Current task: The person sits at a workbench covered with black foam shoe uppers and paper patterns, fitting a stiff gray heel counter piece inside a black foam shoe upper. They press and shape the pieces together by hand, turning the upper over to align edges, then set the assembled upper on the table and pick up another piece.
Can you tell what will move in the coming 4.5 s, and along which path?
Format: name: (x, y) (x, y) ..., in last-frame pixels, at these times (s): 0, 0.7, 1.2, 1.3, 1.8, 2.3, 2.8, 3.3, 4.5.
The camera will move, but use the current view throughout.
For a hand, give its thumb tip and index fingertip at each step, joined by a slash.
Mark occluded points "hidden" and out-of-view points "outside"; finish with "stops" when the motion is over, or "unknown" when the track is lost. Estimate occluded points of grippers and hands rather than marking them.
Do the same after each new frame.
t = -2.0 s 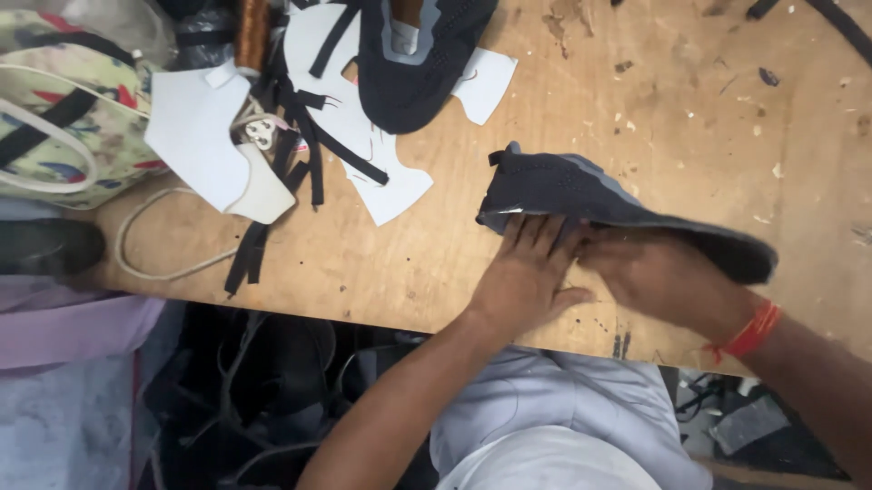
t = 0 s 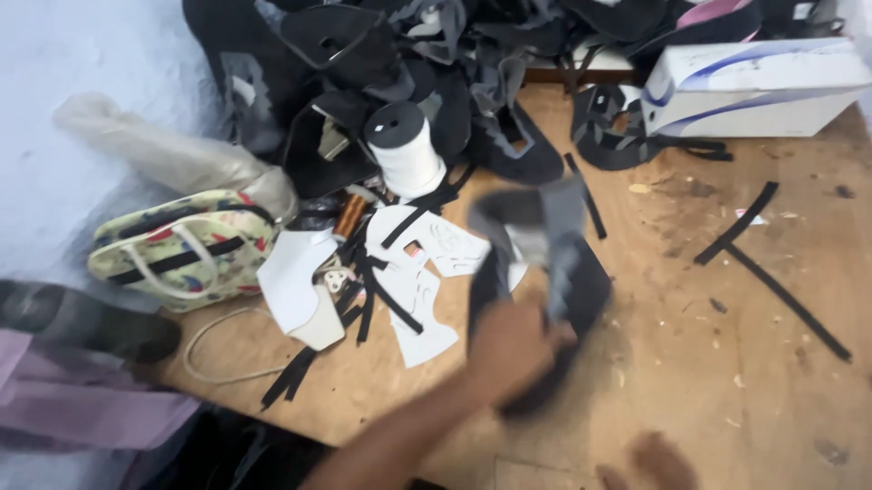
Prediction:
black shoe upper with gray trim: (542, 293) (573, 458) (527, 376) (532, 378) (571, 334) (572, 352) (583, 339) (579, 342) (580, 328)
left hand: (574, 336)/(537, 318) (517, 334)/(514, 300) (543, 409)/(539, 361) (546, 387)/(537, 352) (545, 380)/(552, 355) (559, 408)/(562, 365) (560, 400)/(564, 360) (563, 403)/(571, 358) (576, 403)/(567, 368)
right hand: (611, 476)/(644, 455) (633, 435)/(610, 375) (556, 444)/(561, 472) (516, 469)/(497, 439) (576, 381)/(575, 352) (586, 376)/(579, 367) (602, 362)/(597, 356) (586, 385)/(591, 362) (575, 372)/(572, 367)

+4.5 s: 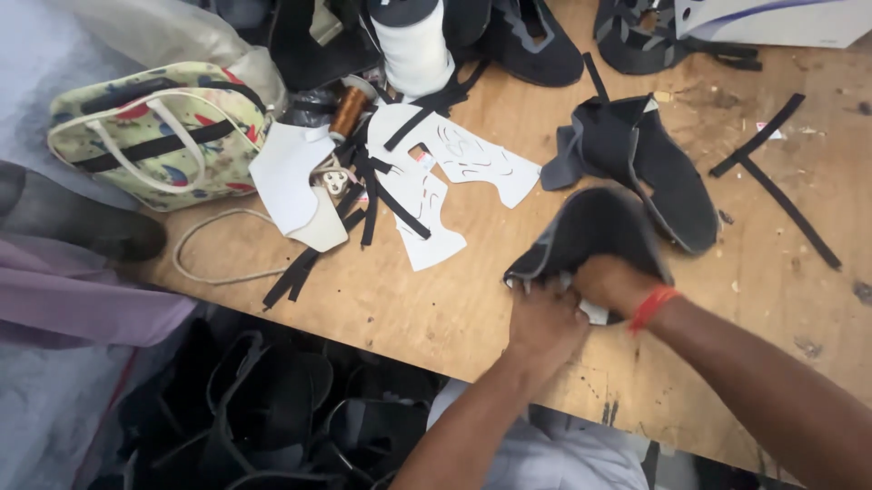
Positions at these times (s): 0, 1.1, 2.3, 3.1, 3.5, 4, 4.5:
black shoe upper with gray trim: (589, 242) (610, 261) (566, 278) (570, 257) (579, 277) (586, 271) (586, 275)
left hand: (581, 311)/(574, 280) (582, 320)/(583, 294) (544, 329)/(557, 308) (557, 290)/(567, 269) (544, 313)/(559, 279) (541, 342)/(547, 324) (543, 327)/(557, 301)
right hand: (576, 288)/(572, 284) (585, 283)/(577, 284) (579, 309)/(562, 282) (587, 306)/(583, 277) (585, 304)/(578, 266) (602, 275)/(590, 261) (611, 304)/(604, 296)

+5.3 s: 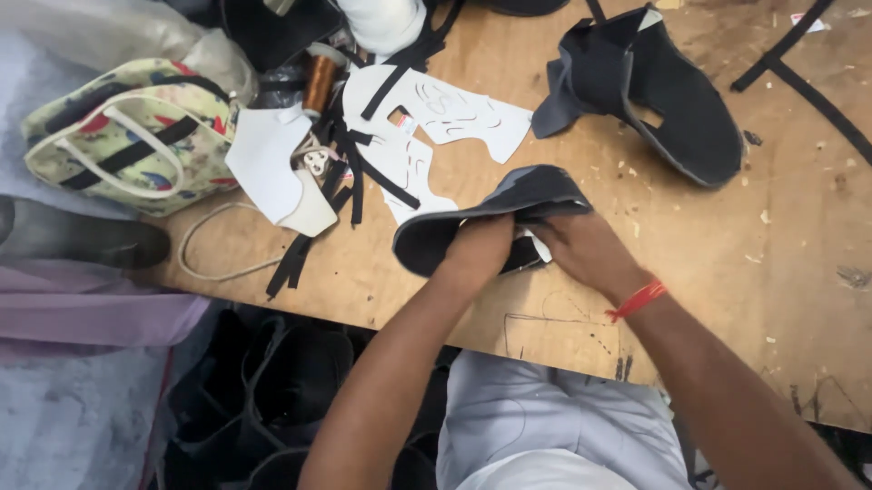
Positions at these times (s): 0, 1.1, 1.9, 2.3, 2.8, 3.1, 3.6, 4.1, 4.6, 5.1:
black shoe upper with gray trim: (497, 211) (540, 198) (543, 215) (549, 215) (559, 226) (516, 237) (537, 224) (576, 207) (588, 210) (593, 204)
left hand: (515, 236)/(511, 211) (556, 206)/(555, 203) (543, 226)/(551, 193) (547, 234)/(543, 193) (572, 267)/(582, 225) (555, 298)/(567, 256) (567, 259)/(557, 226) (531, 246)/(542, 208) (520, 226)/(538, 198) (522, 244)/(533, 213)
right hand: (536, 232)/(528, 214) (574, 233)/(576, 231) (542, 262)/(563, 221) (582, 248)/(583, 242) (540, 274)/(521, 238) (552, 227)/(536, 174) (593, 228)/(571, 166) (526, 248)/(503, 242) (569, 236)/(541, 215) (567, 213)/(565, 195)

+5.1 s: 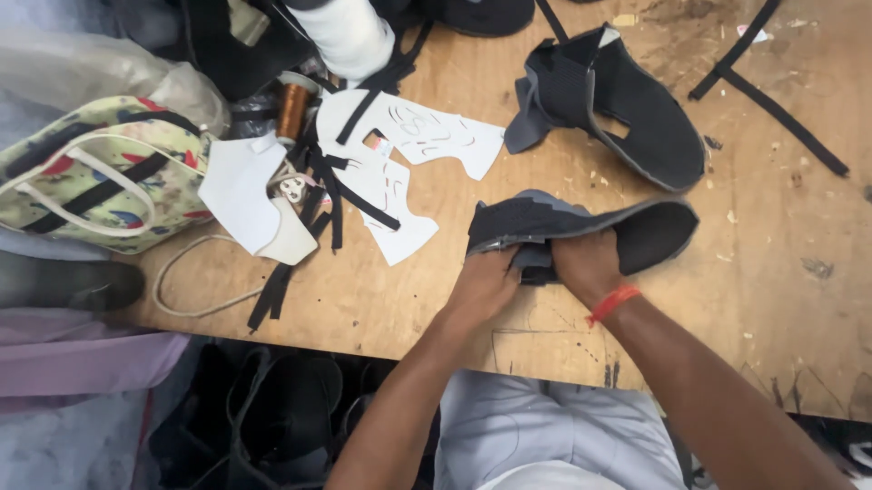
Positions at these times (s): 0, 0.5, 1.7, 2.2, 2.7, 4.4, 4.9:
black shoe upper with gray trim: (579, 226) (573, 218) (595, 214) (578, 226) (579, 256) hidden hidden
black shoe upper with gray trim: (616, 106) (616, 106) (616, 106) (616, 106) (616, 106) (581, 352) (578, 326)
left hand: (514, 267)/(522, 237) (521, 267)/(530, 241) (564, 323)/(554, 253) (582, 331)/(551, 270) (545, 277)/(600, 233) (510, 265)/(522, 246) (488, 189)/(462, 194)
right hand: (555, 235)/(552, 218) (556, 225)/(558, 211) (584, 232)/(576, 216) (541, 259)/(529, 239) (518, 318)/(511, 290) unknown

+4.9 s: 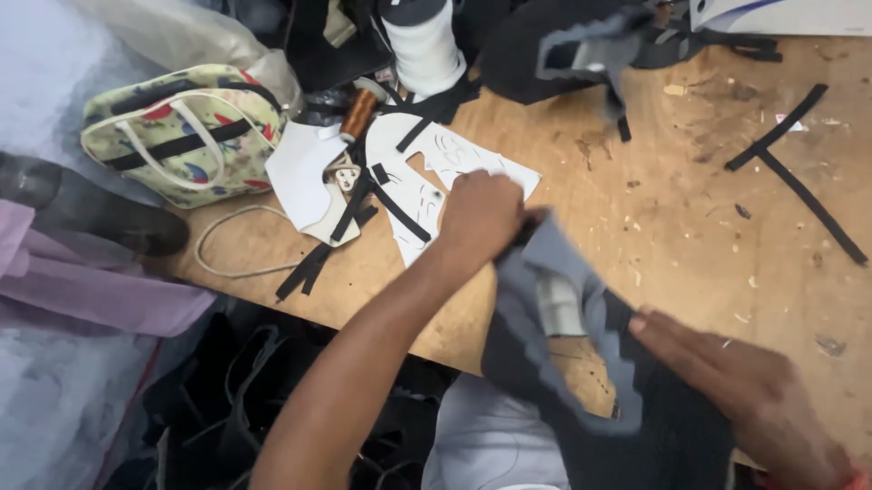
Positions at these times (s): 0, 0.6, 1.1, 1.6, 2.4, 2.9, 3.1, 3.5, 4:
black shoe upper with gray trim: (593, 361) (548, 279) (582, 266) (574, 276) (611, 245) (609, 271) (602, 297) (597, 296) (628, 255)
left hand: (536, 212)/(510, 212) (546, 319)/(556, 268) (543, 299)/(546, 277) (548, 306)/(555, 279) (583, 304)/(577, 282) (595, 291)/(594, 260) (600, 288)/(602, 256) (603, 300)/(616, 256) (597, 265)/(593, 268)
right hand: (821, 393)/(772, 337) (603, 327)/(630, 344) (596, 278)/(592, 275) (579, 288)/(584, 286) (587, 249)/(590, 230) (603, 277)/(589, 255) (591, 295)/(589, 255) (591, 303)/(585, 270) (597, 326)/(594, 306)

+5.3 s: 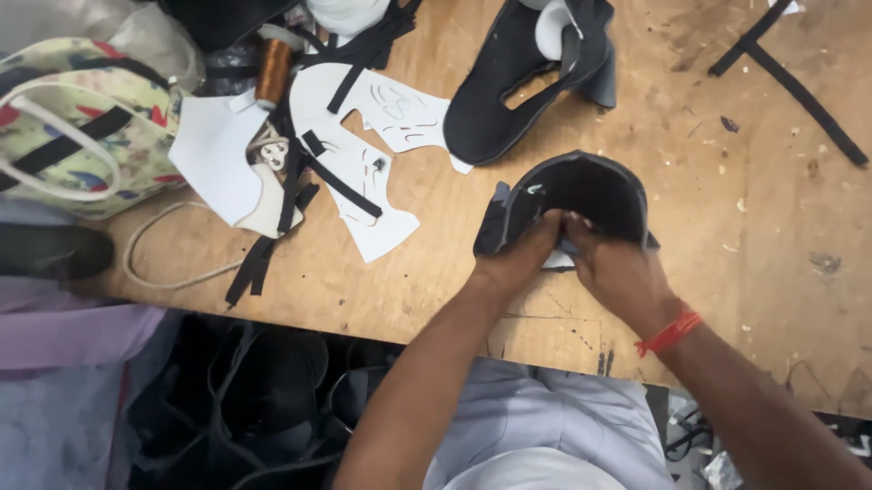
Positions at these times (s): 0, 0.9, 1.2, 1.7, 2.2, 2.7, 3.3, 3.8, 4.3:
black shoe upper with gray trim: (565, 204) (575, 218) (572, 222) (585, 216) (484, 246) (503, 248) (524, 230) (522, 222) (523, 247)
left hand: (554, 217)/(555, 214) (530, 299)/(548, 276) (534, 282)/(548, 259) (579, 269)/(583, 256) (490, 254)/(506, 217) (521, 258)/(532, 225) (543, 238)/(557, 217) (525, 287)/(526, 245) (554, 334)/(536, 292)
right hand: (580, 255)/(566, 220) (601, 237)/(581, 220) (623, 252)/(602, 232) (531, 290)/(530, 249) (540, 262)/(532, 242) (563, 268)/(551, 255) (560, 282)/(562, 261) (526, 301)/(528, 250) (516, 293)/(504, 271)

